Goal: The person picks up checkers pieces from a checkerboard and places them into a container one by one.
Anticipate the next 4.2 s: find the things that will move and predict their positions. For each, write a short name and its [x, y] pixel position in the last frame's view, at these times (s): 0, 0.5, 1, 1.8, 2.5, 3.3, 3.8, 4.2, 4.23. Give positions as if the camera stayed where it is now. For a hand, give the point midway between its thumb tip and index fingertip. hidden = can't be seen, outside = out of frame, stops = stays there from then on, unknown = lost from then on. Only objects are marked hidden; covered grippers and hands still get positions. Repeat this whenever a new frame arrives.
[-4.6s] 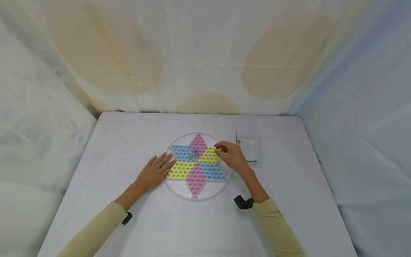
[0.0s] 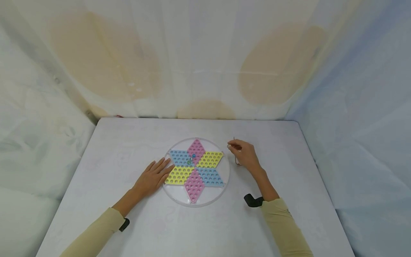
clear pale marble: [229, 146] [237, 146] [239, 154] [238, 157] [238, 157] [238, 157] [239, 162] hidden hidden
right hand: [232, 146] [241, 150] [242, 156] [241, 158] [241, 159] [241, 157] [234, 151] [223, 152] [223, 152]

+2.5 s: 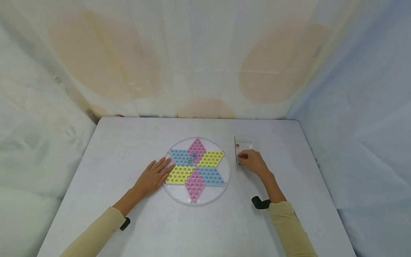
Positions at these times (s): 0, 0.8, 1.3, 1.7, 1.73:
right hand: [241, 159] [242, 157] [235, 151] [223, 151] [223, 151]

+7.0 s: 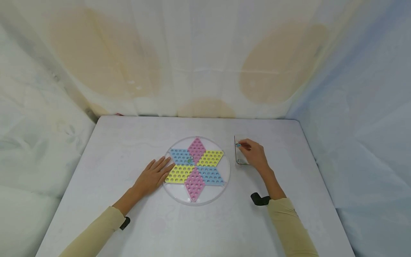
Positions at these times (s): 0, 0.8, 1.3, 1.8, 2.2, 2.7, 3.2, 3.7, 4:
blue marble: [238, 145] [239, 150] [238, 152] [238, 152] [238, 153] [238, 152] [237, 155] hidden hidden
right hand: [242, 145] [242, 151] [242, 153] [241, 153] [241, 153] [241, 153] [242, 148] [230, 144] [220, 146]

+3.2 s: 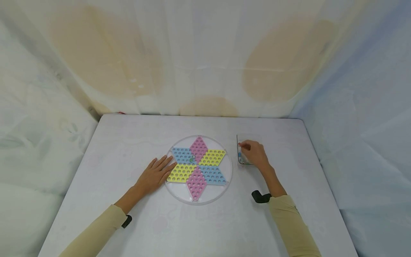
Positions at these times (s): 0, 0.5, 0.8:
right hand: [244, 147] [232, 144] [222, 145]

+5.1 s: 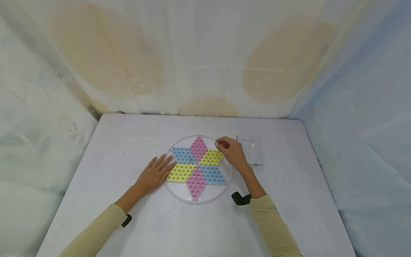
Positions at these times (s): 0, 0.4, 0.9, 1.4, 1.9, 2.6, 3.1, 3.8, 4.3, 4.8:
dark green glass marble: [216, 143] [225, 142] [235, 142] [241, 146] [243, 150] [244, 154] [244, 155] [243, 158] hidden hidden
right hand: [220, 144] [229, 143] [238, 143] [245, 146] [246, 151] [247, 154] [247, 154] [246, 152] [237, 147] [221, 150]

